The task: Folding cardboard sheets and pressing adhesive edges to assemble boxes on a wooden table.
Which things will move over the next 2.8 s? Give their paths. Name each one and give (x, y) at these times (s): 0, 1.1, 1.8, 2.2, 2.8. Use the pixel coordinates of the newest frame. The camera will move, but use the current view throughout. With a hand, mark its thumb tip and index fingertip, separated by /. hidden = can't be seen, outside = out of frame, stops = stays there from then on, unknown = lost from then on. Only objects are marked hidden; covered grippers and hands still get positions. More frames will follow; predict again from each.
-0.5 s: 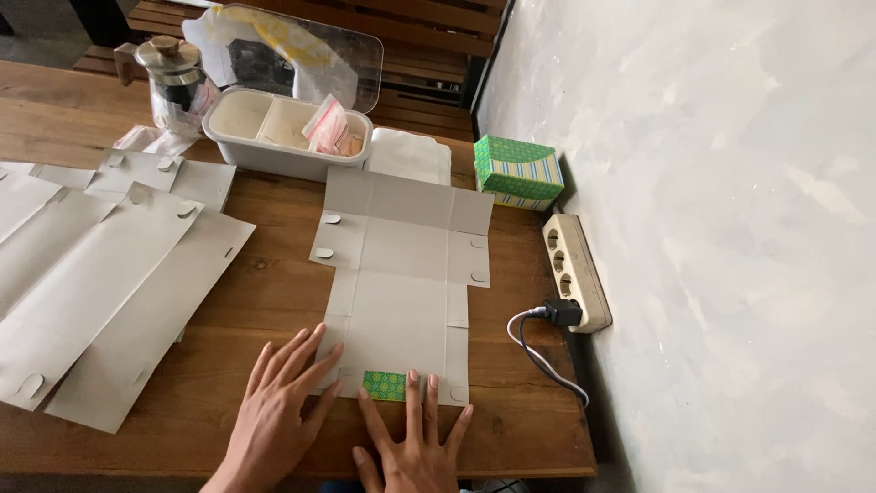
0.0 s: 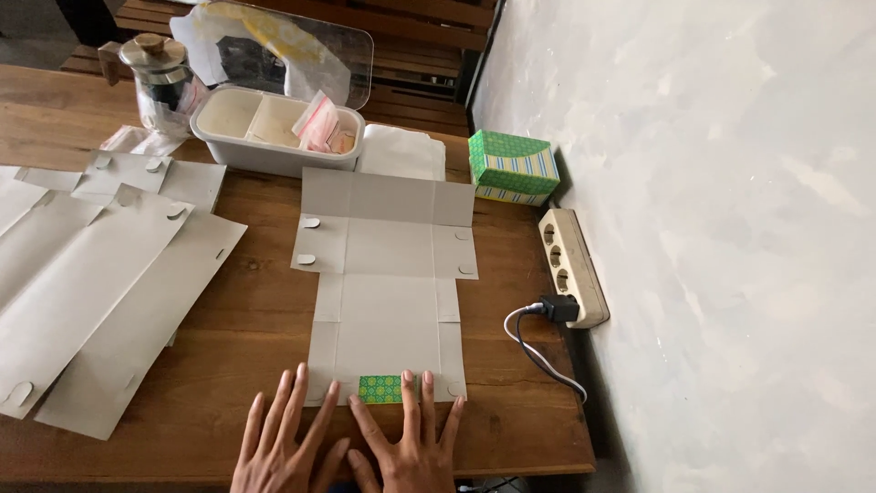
left hand: (344, 436)/(338, 382) (352, 444)/(336, 392) (361, 417)/(340, 358) (357, 443)/(336, 389) (359, 425)/(339, 367)

